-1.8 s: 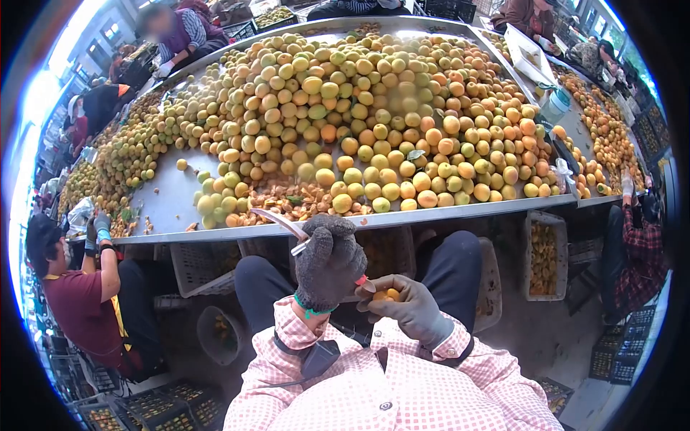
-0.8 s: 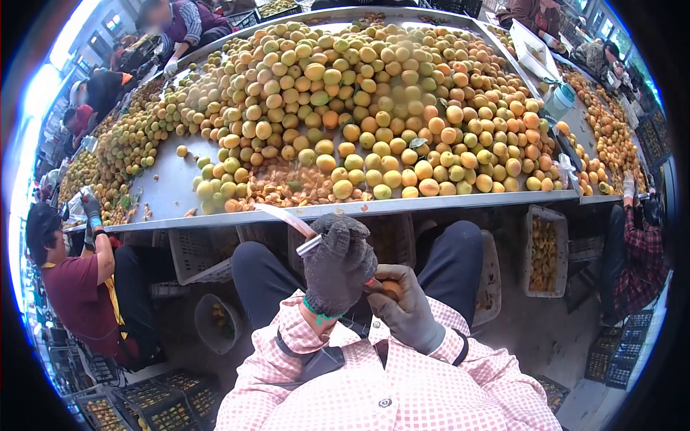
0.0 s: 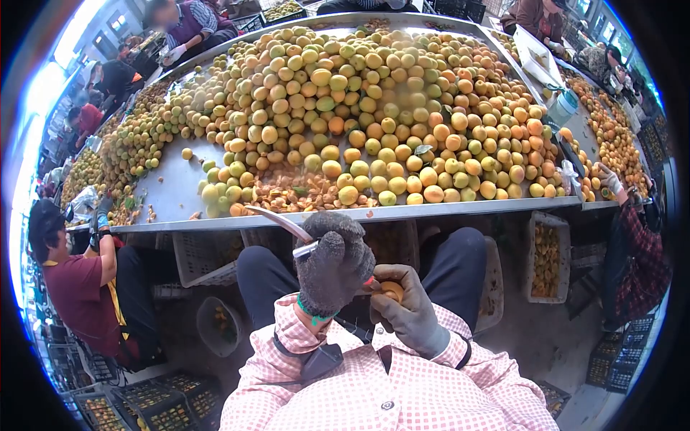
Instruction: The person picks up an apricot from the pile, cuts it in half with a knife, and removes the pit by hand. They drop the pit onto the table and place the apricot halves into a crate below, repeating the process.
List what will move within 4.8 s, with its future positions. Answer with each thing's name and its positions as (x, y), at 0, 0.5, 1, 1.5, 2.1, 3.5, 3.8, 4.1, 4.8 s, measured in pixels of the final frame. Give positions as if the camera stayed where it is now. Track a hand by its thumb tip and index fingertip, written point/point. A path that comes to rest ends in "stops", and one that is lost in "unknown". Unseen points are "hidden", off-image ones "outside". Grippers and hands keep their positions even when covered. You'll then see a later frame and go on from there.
red-handled curved knife: (314, 242) (321, 244) (334, 232) (330, 229) (278, 249) (298, 256) (309, 247) (310, 246) (373, 264)
orange apricot half: (390, 291) (388, 288) (382, 295) (367, 293) (358, 262) hidden hidden hidden hidden
yellow-orange apricot: (348, 195) (348, 195) (348, 195) (348, 195) (348, 195) (342, 192) (317, 206) (304, 200) (392, 253)
left hand: (326, 242)/(348, 230) (349, 221)/(362, 233) (365, 221)/(375, 228) (346, 210)/(353, 214) (270, 221)/(273, 230) (306, 241)/(311, 242) (321, 233)/(322, 235) (320, 233)/(320, 240) (377, 286)/(371, 274)
right hand: (374, 301)/(377, 276) (371, 302)/(376, 272) (361, 300)/(364, 283) (352, 303)/(362, 281) (366, 240)/(350, 247) (350, 199)/(342, 182) (346, 210)/(338, 184) (311, 211)/(306, 190) (390, 246)/(381, 236)

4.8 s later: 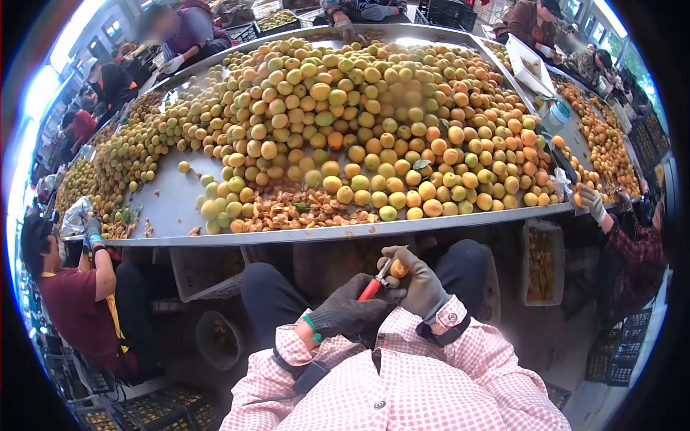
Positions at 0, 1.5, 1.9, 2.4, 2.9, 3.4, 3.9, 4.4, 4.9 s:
red-handled curved knife: (378, 279) (384, 285) (389, 288) (394, 303) (393, 307) (395, 296) (397, 272) (398, 303) (394, 306)
yellow-orange apricot: (398, 268) (405, 291) (414, 292) (421, 302) (418, 306) (413, 302) (444, 277) (443, 292) (442, 289)
left hand: (383, 300)/(376, 288) (379, 296)/(374, 283) (397, 318)/(386, 292) (397, 321)/(392, 299) (393, 325)/(392, 304) (393, 307)/(389, 289) (403, 292)/(398, 267) (404, 317)/(405, 293) (398, 316)/(397, 296)
right hand: (396, 262)/(386, 253) (388, 301)/(390, 281) (397, 298)/(397, 286) (400, 321)/(403, 297) (399, 320)/(403, 297) (400, 310)/(403, 289) (431, 288)/(434, 259) (421, 313)/(432, 278) (424, 305)/(433, 273)

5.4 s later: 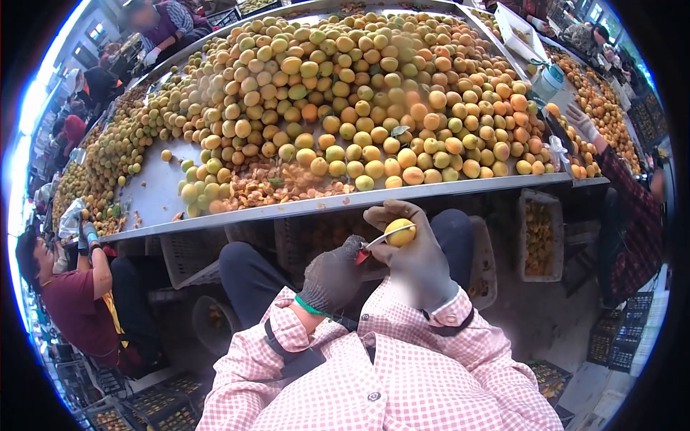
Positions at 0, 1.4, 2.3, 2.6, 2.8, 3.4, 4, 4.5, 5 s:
red-handled curved knife: (368, 249) (363, 250) (365, 262) (368, 245) (371, 248) (357, 245) (369, 240) (371, 263) (321, 216)
yellow-orange apricot: (400, 232) (408, 233) (396, 248) (394, 232) (401, 227) (397, 223) (386, 257) (365, 244) (344, 230)
left hand: (367, 261)/(363, 248) (367, 266)/(362, 252) (358, 269)/(362, 252) (359, 261)/(361, 243) (366, 262)/(366, 244) (353, 259)/(350, 246) (391, 271)/(372, 224) (403, 281)/(399, 240) (331, 219)/(361, 220)
right hand: (380, 248)/(388, 212) (392, 252)/(397, 218) (375, 257)/(387, 226) (379, 243)/(381, 215) (405, 230)/(382, 214) (415, 220)/(388, 206) (375, 259)/(373, 243) (383, 248)/(388, 239) (405, 211)/(386, 221)

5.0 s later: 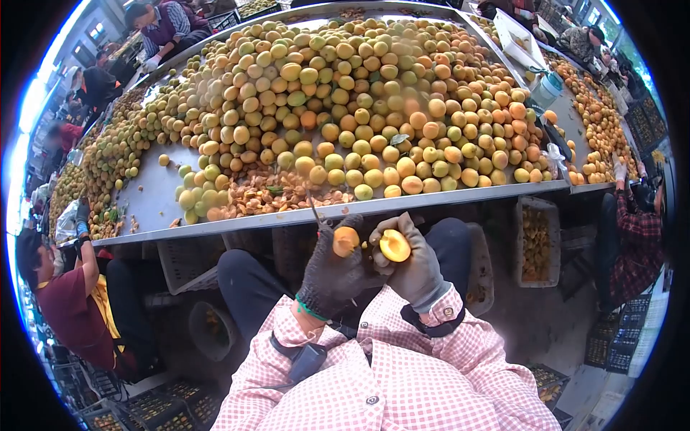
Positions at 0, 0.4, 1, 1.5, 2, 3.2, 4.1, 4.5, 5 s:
red-handled curved knife: (321, 227) (303, 229) (331, 240) (307, 233) (304, 241) (288, 239) (283, 250) (291, 252) (294, 247)
yellow-orange apricot: (345, 241) (325, 242) (350, 264) (370, 284) (357, 299) (362, 303) (366, 297) (366, 295) (361, 294)
orange apricot half: (395, 246) (370, 247) hidden hidden hidden hidden hidden hidden hidden
left hand: (331, 231)/(362, 232) (313, 228)/(332, 233) (348, 249)/(351, 252) (333, 244)/(348, 243) (320, 252)/(339, 253) (289, 231)/(317, 233) (286, 235)/(311, 244) (307, 242)/(320, 245) (310, 235)/(325, 246)
right hand: (405, 222)/(387, 233) (358, 253)/(361, 230) (351, 251)/(357, 233) (380, 269)/(365, 267) (343, 306)/(339, 299) (355, 296)/(345, 290) (357, 298)/(354, 286) (356, 297)/(353, 285) (348, 297)/(347, 282)

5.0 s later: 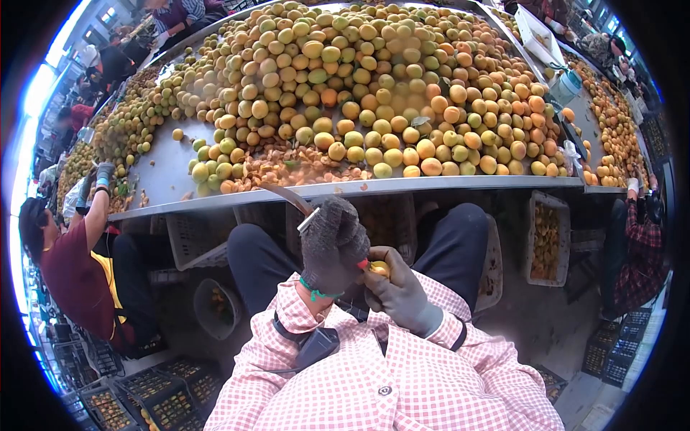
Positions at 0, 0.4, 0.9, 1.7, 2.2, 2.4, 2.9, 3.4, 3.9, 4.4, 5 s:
red-handled curved knife: (314, 217) (309, 211) (279, 218) (267, 230) (264, 222) (273, 218) (313, 228) (352, 235) (364, 245) (375, 237) (365, 230)
yellow-orange apricot: (378, 270) (372, 265) (367, 247) hidden hidden hidden hidden hidden hidden hidden hidden
yellow-green apricot: (356, 154) (356, 154) (356, 154) (356, 154) (356, 154) (355, 158) (364, 208) (385, 238) (385, 255) (391, 242) (431, 223)
left hand: (332, 205)/(346, 217) (317, 192)/(334, 207) (276, 195)/(287, 214) (265, 213)/(274, 220) (267, 209)/(275, 217) (283, 207)/(289, 215) (328, 223)/(329, 224) (359, 260)/(361, 255) (358, 258)/(354, 242) (368, 259)/(365, 240) (375, 254)/(375, 237)
right hand: (365, 273)/(365, 258) (371, 258)/(364, 250) (363, 240)/(353, 233) (365, 222)/(368, 226) (328, 164)/(327, 140) (356, 163)/(352, 145) (353, 203)/(352, 189) (385, 231)/(372, 222) (366, 265)/(369, 240) (374, 246)/(381, 233) (430, 230)/(425, 200)

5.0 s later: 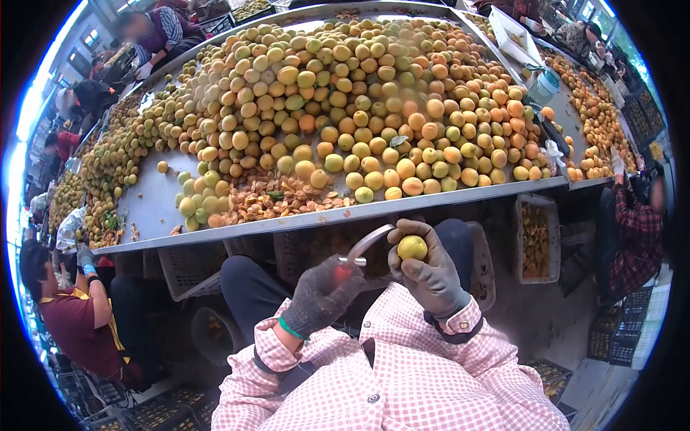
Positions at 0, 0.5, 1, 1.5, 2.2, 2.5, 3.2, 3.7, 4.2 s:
red-handled curved knife: (349, 261) (358, 291) (363, 278) (357, 286) (361, 271) (366, 285) (357, 271) (365, 288) (362, 289)
yellow-green apricot: (412, 249) (402, 276) (399, 264) (384, 283) (405, 255) (386, 268) (409, 255) (411, 269) (406, 271)
left hand: (360, 283)/(359, 266) (356, 301)/(357, 279) (359, 281)/(362, 261) (374, 285)/(371, 262) (369, 286)/(365, 270) (372, 294)/(371, 275) (366, 286)/(362, 271) (365, 294)/(370, 274) (356, 293)/(364, 275)
right hand: (410, 259)/(404, 228) (379, 299)/(390, 264) (382, 292)/(381, 235) (380, 317)/(364, 263) (385, 276)/(395, 235) (388, 281)/(396, 244) (403, 272)/(406, 234) (397, 293)/(398, 252) (395, 298)/(391, 249)

